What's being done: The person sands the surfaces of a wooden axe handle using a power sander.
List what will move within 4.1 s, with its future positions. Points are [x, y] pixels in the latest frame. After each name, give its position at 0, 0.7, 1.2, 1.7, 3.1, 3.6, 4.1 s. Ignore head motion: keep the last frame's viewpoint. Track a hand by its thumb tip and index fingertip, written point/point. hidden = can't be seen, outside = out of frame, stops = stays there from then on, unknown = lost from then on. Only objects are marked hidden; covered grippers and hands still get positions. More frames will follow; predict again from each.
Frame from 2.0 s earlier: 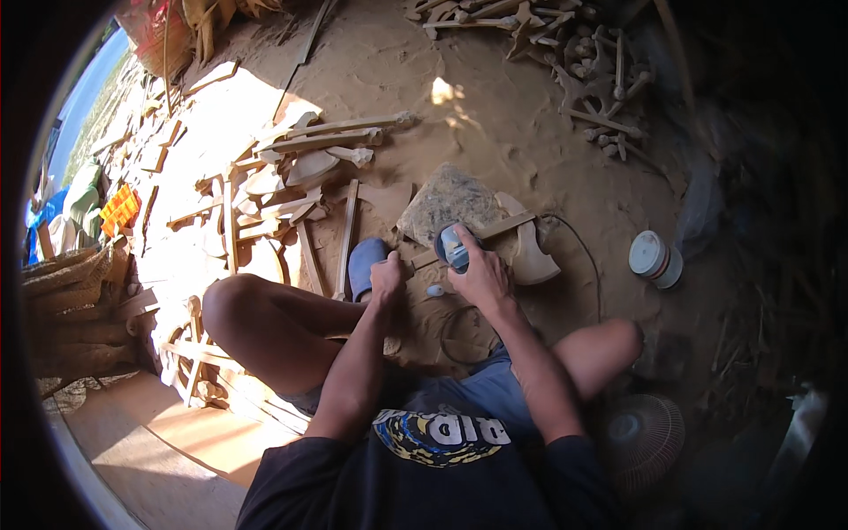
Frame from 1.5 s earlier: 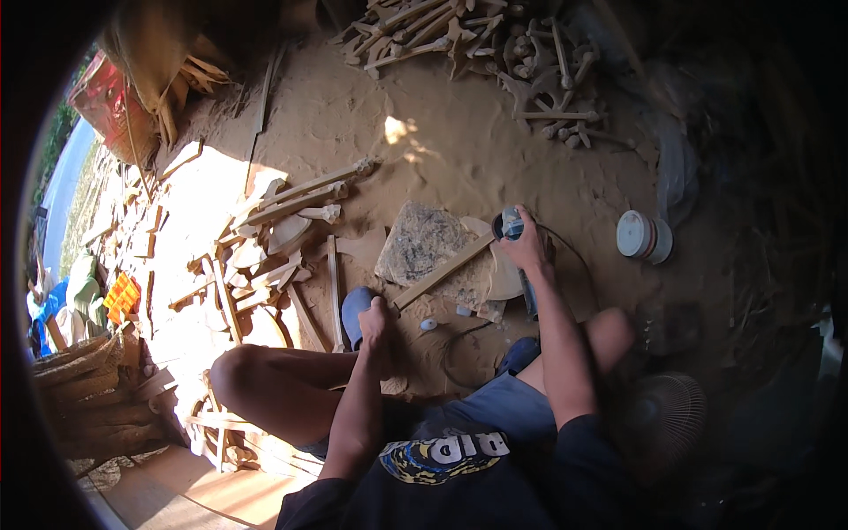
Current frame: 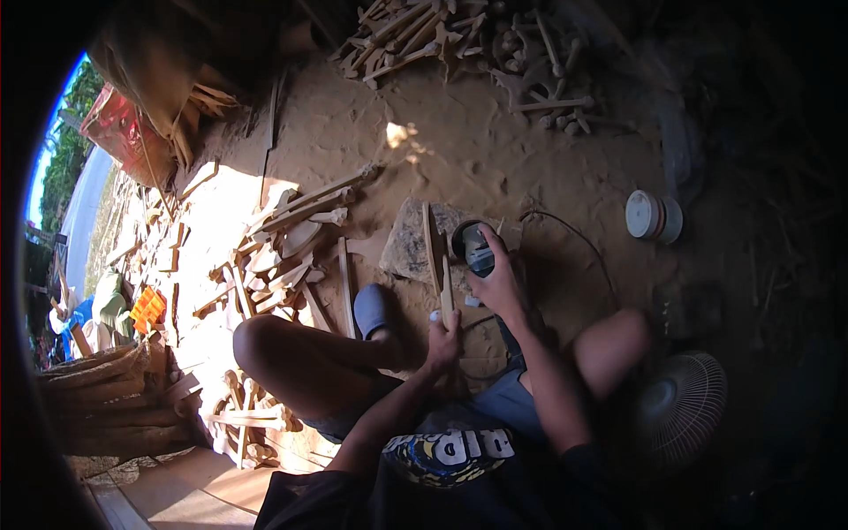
carved wooden axe: [444, 281] [448, 283] [447, 282] [442, 293] [402, 248] stops
blue and silver corded power sander: [482, 262] [475, 262] [468, 250] [496, 266] [487, 272] stops
left hand: [460, 309]/[459, 324] [461, 310]/[462, 323] [461, 311]/[461, 327] [395, 292]/[414, 288] [441, 248]/[437, 236] [443, 240]/[436, 232] [437, 251]/[436, 242]
right hand: [473, 268]/[490, 222] [455, 268]/[474, 226] [451, 253]/[471, 212] [484, 278]/[503, 234] [468, 268]/[487, 226] stops

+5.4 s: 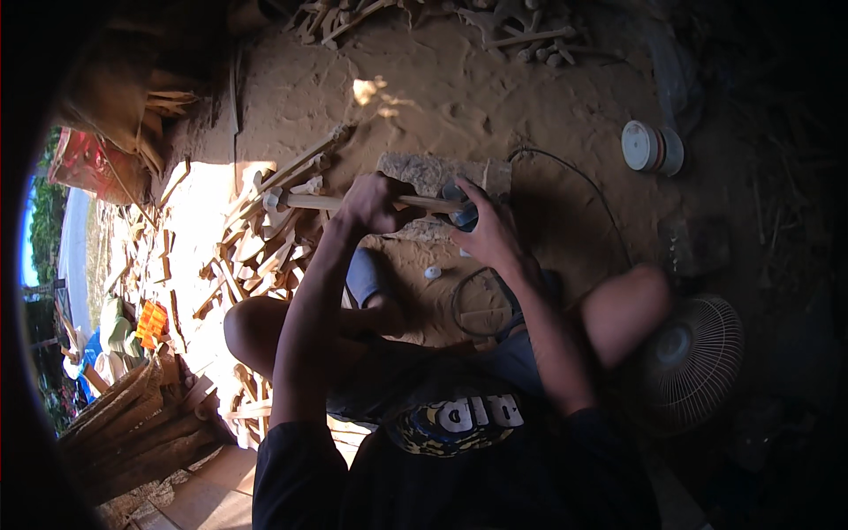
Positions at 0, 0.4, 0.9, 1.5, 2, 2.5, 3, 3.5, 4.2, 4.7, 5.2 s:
carved wooden axe: [384, 203] [364, 184] [388, 178] [387, 170] [382, 168] [382, 174] [382, 173] [382, 173] [377, 179] [422, 180] [449, 191]
blue and silver corded power sander: [470, 223] [477, 220] [462, 238] [447, 230] [435, 217] [453, 236] [441, 229] [444, 235] [458, 247] [494, 226] [471, 229]
left hand: [422, 214]/[410, 201] [399, 169]/[389, 161] [394, 179]/[394, 175] [395, 189]/[391, 179] [397, 189]/[394, 176] [394, 195]/[388, 188] [394, 200]/[389, 192] [395, 199]/[391, 190] [388, 190]/[381, 187] [396, 192]/[392, 181] [446, 179]/[431, 182]
right hand: [458, 229]/[464, 181] [468, 230]/[476, 181] [451, 245]/[455, 196] [437, 242]/[439, 192] [427, 229]/[430, 179] [445, 249]/[446, 197] [435, 242]/[434, 192] [437, 248]/[435, 197] [447, 258]/[449, 208] [481, 234]/[492, 181] [457, 246]/[476, 190]

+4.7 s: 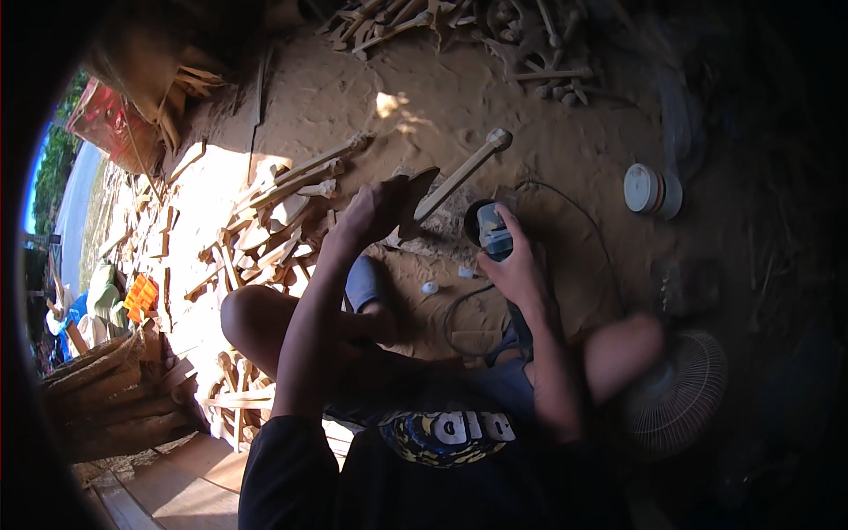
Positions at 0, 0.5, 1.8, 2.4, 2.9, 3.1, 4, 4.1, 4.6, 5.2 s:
carved wooden axe: [437, 195] [462, 209] [461, 215] [456, 214] [432, 237] [422, 240] [413, 241] [416, 242] [415, 240] [415, 226]
blue and silver corded power sander: [500, 245] [477, 247] [522, 240] [549, 228] [474, 245] [453, 242] [438, 241] [442, 242] [444, 239] [459, 266]
left hand: [412, 202]/[409, 192] [461, 197]/[446, 199] [457, 193]/[441, 198] [419, 157]/[424, 182] [369, 157]/[376, 178] [369, 163]/[374, 186] [382, 167]/[388, 194] [384, 166]/[390, 193] [380, 163]/[387, 189] [376, 158]/[382, 179]
right hand: [486, 252]/[503, 203] [462, 262]/[485, 212] [505, 237]/[537, 205] [534, 230]/[571, 199] [464, 258]/[478, 206] [447, 257]/[454, 206] [431, 256]/[435, 204] [434, 259]/[438, 207] [439, 253]/[441, 204] [459, 281]/[458, 231]

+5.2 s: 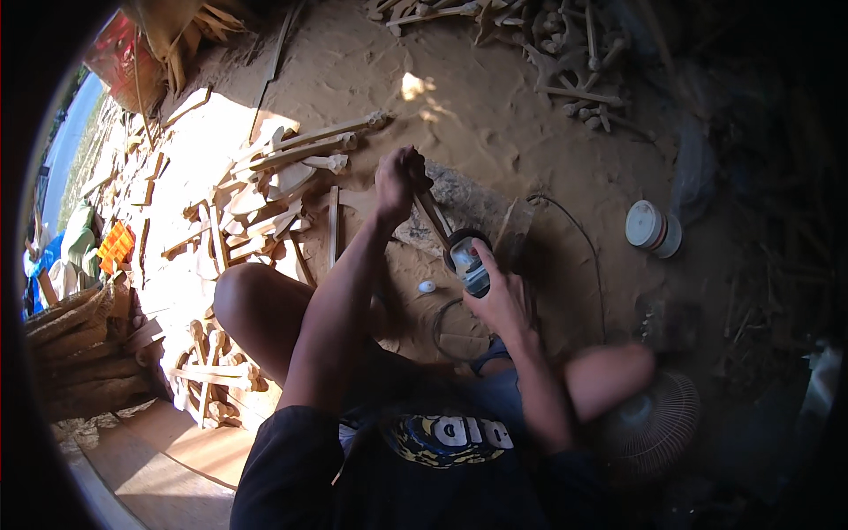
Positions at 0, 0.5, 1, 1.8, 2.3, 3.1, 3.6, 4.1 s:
carved wooden axe: [436, 225] [438, 201] [445, 197] [433, 199] [435, 192] [479, 170] [434, 148] [511, 150]
blue and silver corded power sander: [474, 276] [546, 264] [478, 234] [493, 225] [520, 241] [657, 303] [647, 306] [642, 300]
left hand: [408, 143]/[410, 168] [347, 165]/[367, 178] [362, 159]/[378, 190] [350, 156]/[361, 175] [387, 150]/[383, 152] [418, 172]/[420, 191] [458, 174]/[459, 194] [459, 150]/[461, 176]
right hand: [471, 291]/[480, 240] [526, 263]/[565, 232] [457, 237]/[499, 201] [477, 227]/[521, 204] [504, 231]/[549, 213] [677, 286]/[683, 273] [671, 292]/[660, 283] [660, 290]/[659, 281]

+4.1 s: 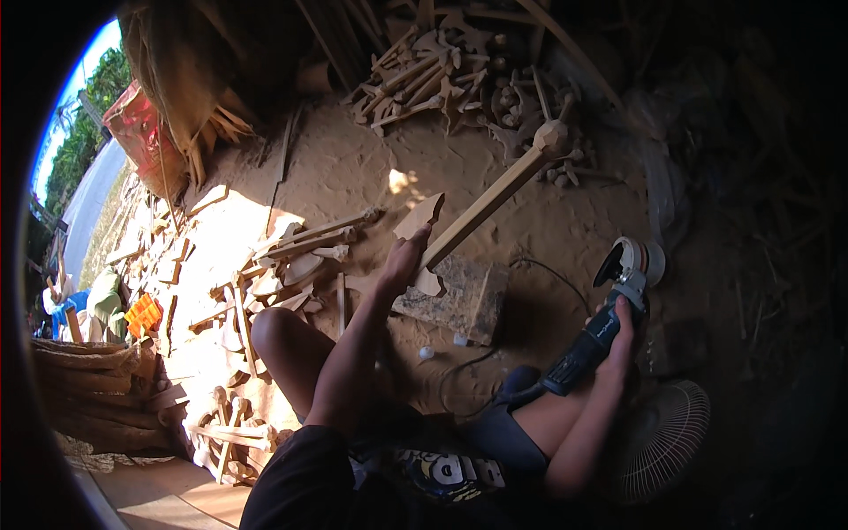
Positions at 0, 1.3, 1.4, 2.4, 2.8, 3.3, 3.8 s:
carved wooden axe: [466, 219] [414, 252] [412, 249] [449, 224] [433, 241] [438, 242] [429, 297]
blue and silver corded power sander: [607, 315] [561, 302] [559, 301] [548, 294] [507, 289] [504, 288] [552, 288]
left hand: [424, 227]/[431, 248] [391, 270]/[382, 262] [394, 267]/[385, 258] [410, 228]/[407, 218] [417, 235]/[416, 215] [427, 242]/[426, 229] [417, 251]/[423, 245]
right hand: [619, 300]/[622, 295] [545, 299]/[586, 269] [543, 300]/[583, 270] [528, 299]/[567, 263] [486, 292]/[516, 244] [484, 295]/[510, 245] [541, 281]/[573, 256]

